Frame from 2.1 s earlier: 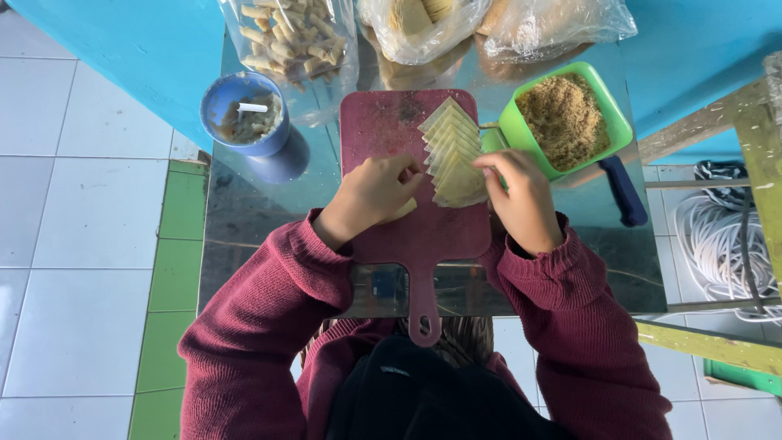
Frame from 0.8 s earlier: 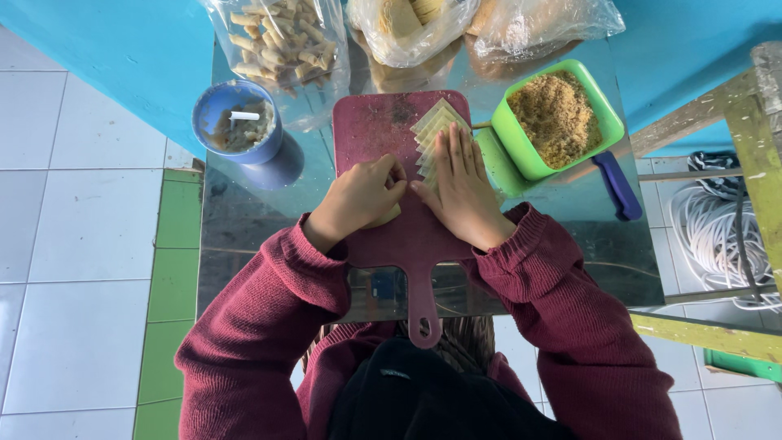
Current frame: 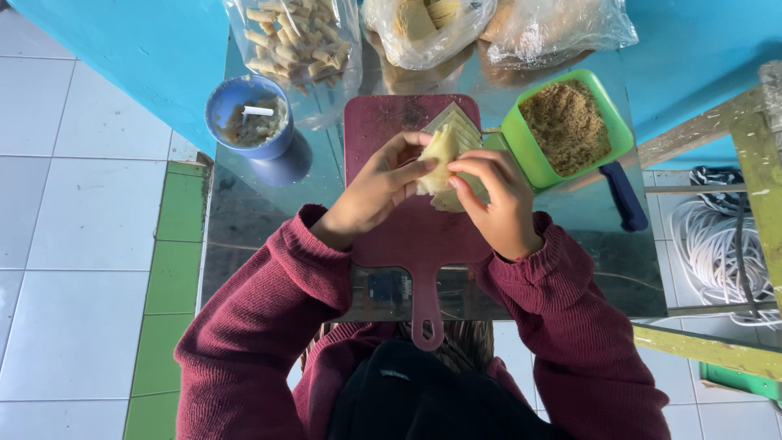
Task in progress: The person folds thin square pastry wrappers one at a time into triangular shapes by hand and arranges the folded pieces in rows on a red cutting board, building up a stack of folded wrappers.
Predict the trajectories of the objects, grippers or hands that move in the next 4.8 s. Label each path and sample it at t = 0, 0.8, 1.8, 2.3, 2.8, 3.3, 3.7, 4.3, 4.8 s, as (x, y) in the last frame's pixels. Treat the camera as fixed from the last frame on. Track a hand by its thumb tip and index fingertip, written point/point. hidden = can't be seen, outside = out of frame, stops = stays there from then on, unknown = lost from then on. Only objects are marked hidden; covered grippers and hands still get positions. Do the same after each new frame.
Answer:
stack of pale yellow pastry wrappers: (437, 163) (448, 172) (412, 219) (416, 226) hidden hidden hidden (450, 176) (452, 182)
thin pale pastry wrapper: hidden hidden (459, 184) (461, 188) (462, 193) (461, 194) stops
left hand: (428, 162)/(436, 140) (438, 184)/(447, 149) (442, 175)/(453, 171) (446, 187)/(453, 171) (445, 199)/(441, 174) (446, 201)/(448, 184) (439, 189)/(440, 163) (435, 170)/(448, 156) (451, 186)/(452, 169)
right hand: (454, 179)/(456, 165) (465, 167)/(471, 161) (496, 168)/(488, 161) (477, 190)/(473, 192) (474, 199)/(485, 182) (474, 200)/(484, 185) (480, 189)/(492, 170) (459, 188)/(466, 172) (459, 190)/(468, 176)

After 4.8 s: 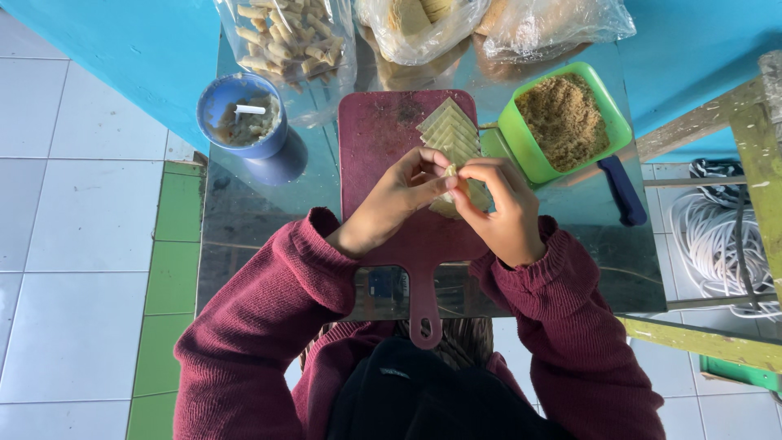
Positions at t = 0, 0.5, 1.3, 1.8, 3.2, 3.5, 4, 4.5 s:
stack of pale yellow pastry wrappers: (450, 178) (454, 184) (414, 220) (418, 230) hidden hidden (447, 195) (461, 179)
thin pale pastry wrapper: hidden (467, 176) (448, 182) (456, 195) (460, 209) (457, 215) stops
left hand: (449, 182)/(449, 165) (447, 179)/(447, 164) (434, 163)/(450, 184) (440, 194)/(445, 173) (452, 208)/(446, 197) (433, 193)/(420, 192) (442, 180)/(450, 173) (443, 183)/(456, 166)
right hand: (456, 186)/(465, 172) (476, 174)/(479, 165) (467, 190)/(464, 185) (480, 193)/(477, 194) (481, 211)/(492, 200) (481, 205)/(497, 183) (463, 190)/(480, 148) (460, 196)/(472, 170)

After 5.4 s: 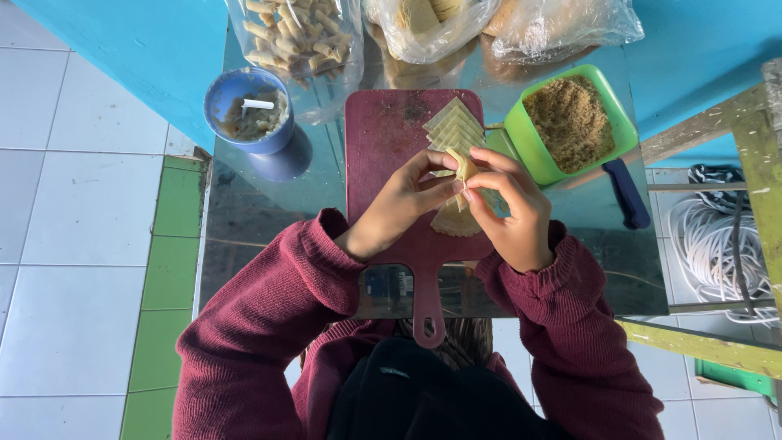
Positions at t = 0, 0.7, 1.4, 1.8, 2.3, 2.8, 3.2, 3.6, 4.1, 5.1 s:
stack of pale yellow pastry wrappers: (463, 171) (438, 176) (431, 215) hidden hidden hidden (429, 192) (457, 193) (458, 165) (432, 212)
thin pale pastry wrapper: hidden (487, 173) (473, 179) (463, 207) (465, 214) (466, 213) (462, 222) stops
left hand: (455, 186)/(456, 164) (422, 168)/(432, 159) (461, 189)/(473, 170) (443, 211)/(444, 189) (449, 221)/(448, 202) (448, 222)/(449, 204) (440, 152)/(439, 159) (451, 173)/(457, 168) (448, 174)/(458, 154) (447, 172)/(459, 178)
right hand: (468, 189)/(475, 181) (531, 161)/(529, 151) (503, 178)/(491, 162) (478, 213)/(486, 189) (477, 216)/(484, 192) (478, 216)/(487, 188) (437, 221)/(438, 193) (481, 182)/(490, 166) (450, 199)/(463, 184) (480, 199)/(481, 186)

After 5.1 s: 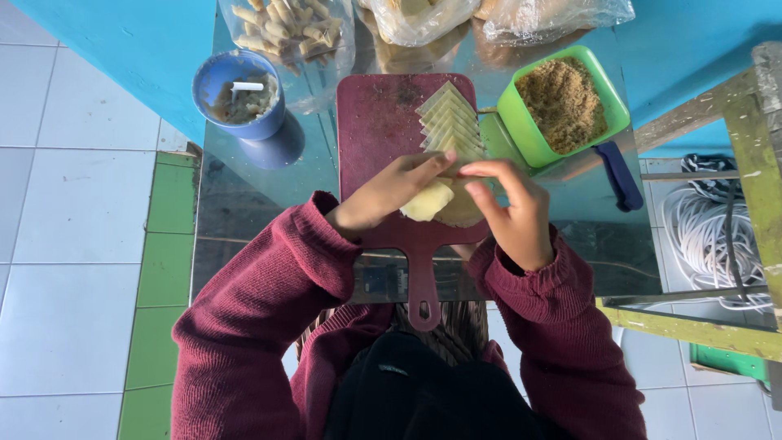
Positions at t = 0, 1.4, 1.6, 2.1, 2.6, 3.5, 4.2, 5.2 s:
stack of pale yellow pastry wrappers: (426, 200) (423, 236) (420, 237) (437, 187) (455, 173) (417, 199) hidden hidden
thin pale pastry wrapper: (457, 177) (460, 208) (458, 211) (453, 218) (453, 218) (453, 218) hidden hidden
thin pale pastry wrapper: hidden hidden hidden hidden hidden (455, 177) (461, 214) (463, 218)
left hand: (441, 160)/(453, 166) (440, 214)/(442, 195) (439, 217)/(443, 200) (440, 177)/(456, 149) (440, 177)/(451, 153) (437, 156)/(448, 179) (446, 221)/(440, 190) (446, 215)/(449, 203)
right hand: (474, 185)/(475, 172) (471, 212)/(479, 190) (469, 214)/(478, 191) (443, 213)/(454, 198) (462, 170)/(481, 151) (473, 181)/(469, 172) (479, 217)/(481, 195) (476, 222)/(479, 199)

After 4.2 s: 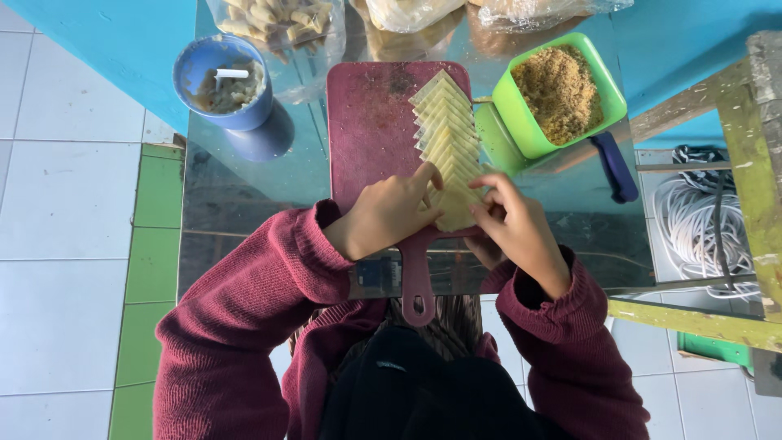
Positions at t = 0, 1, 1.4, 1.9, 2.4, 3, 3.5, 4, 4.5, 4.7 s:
stack of pale yellow pastry wrappers: hidden hidden (428, 178) (426, 148) (413, 104) (410, 101) (388, 131) (372, 144) (344, 94) hidden
thin pale pastry wrapper: hidden hidden hidden hidden hidden hidden (458, 103) (403, 104) (371, 56) (375, 86)
left hand: (440, 213)/(434, 182) (440, 208)/(443, 195) (439, 158)/(449, 131) (418, 139)/(431, 122) (407, 122)/(414, 79) (410, 128)/(411, 84) (373, 115)/(391, 111) (375, 86)/(397, 116) (363, 54)/(365, 38) (365, 69)/(366, 51)
right hand: (473, 209)/(475, 187) (470, 215)/(473, 191) (439, 210)/(441, 172) (437, 132)/(439, 117) (420, 140)/(426, 115) (428, 128)/(429, 116) (498, 75)/(485, 71) (418, 111)/(413, 106) (389, 50)/(388, 58) (385, 72)/(387, 63)

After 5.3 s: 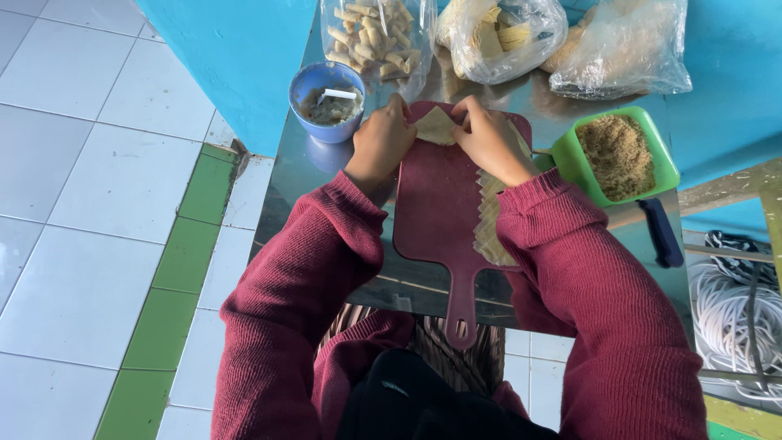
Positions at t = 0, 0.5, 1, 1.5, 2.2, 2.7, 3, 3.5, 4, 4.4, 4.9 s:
stack of pale yellow pastry wrappers: hidden hidden (423, 123) (443, 101) (442, 107) (413, 151) (411, 156) (412, 170) (410, 174) (402, 174) (454, 123)
thin pale pastry wrapper: hidden hidden hidden hidden (459, 97) (479, 95) (438, 114) (436, 129) (438, 132) (437, 132) (435, 143)
left hand: (414, 121)/(407, 109) (413, 123)/(403, 112) (423, 98)/(433, 76) (430, 106)/(445, 96) (432, 110)/(438, 92) (445, 125)/(461, 109) (443, 113)/(456, 104) (423, 129)/(417, 110) (425, 134)/(422, 124) (419, 133)/(413, 126) (438, 119)/(445, 105)
right hand: (451, 128)/(456, 110) (451, 132)/(457, 113) (437, 121)/(434, 108) (459, 110)/(456, 102) (468, 94)/(463, 92) (494, 74)/(491, 77) (464, 93)/(454, 84) (448, 134)/(454, 115) (453, 140)/(457, 122) (454, 131)/(460, 117) (458, 114)/(464, 96)

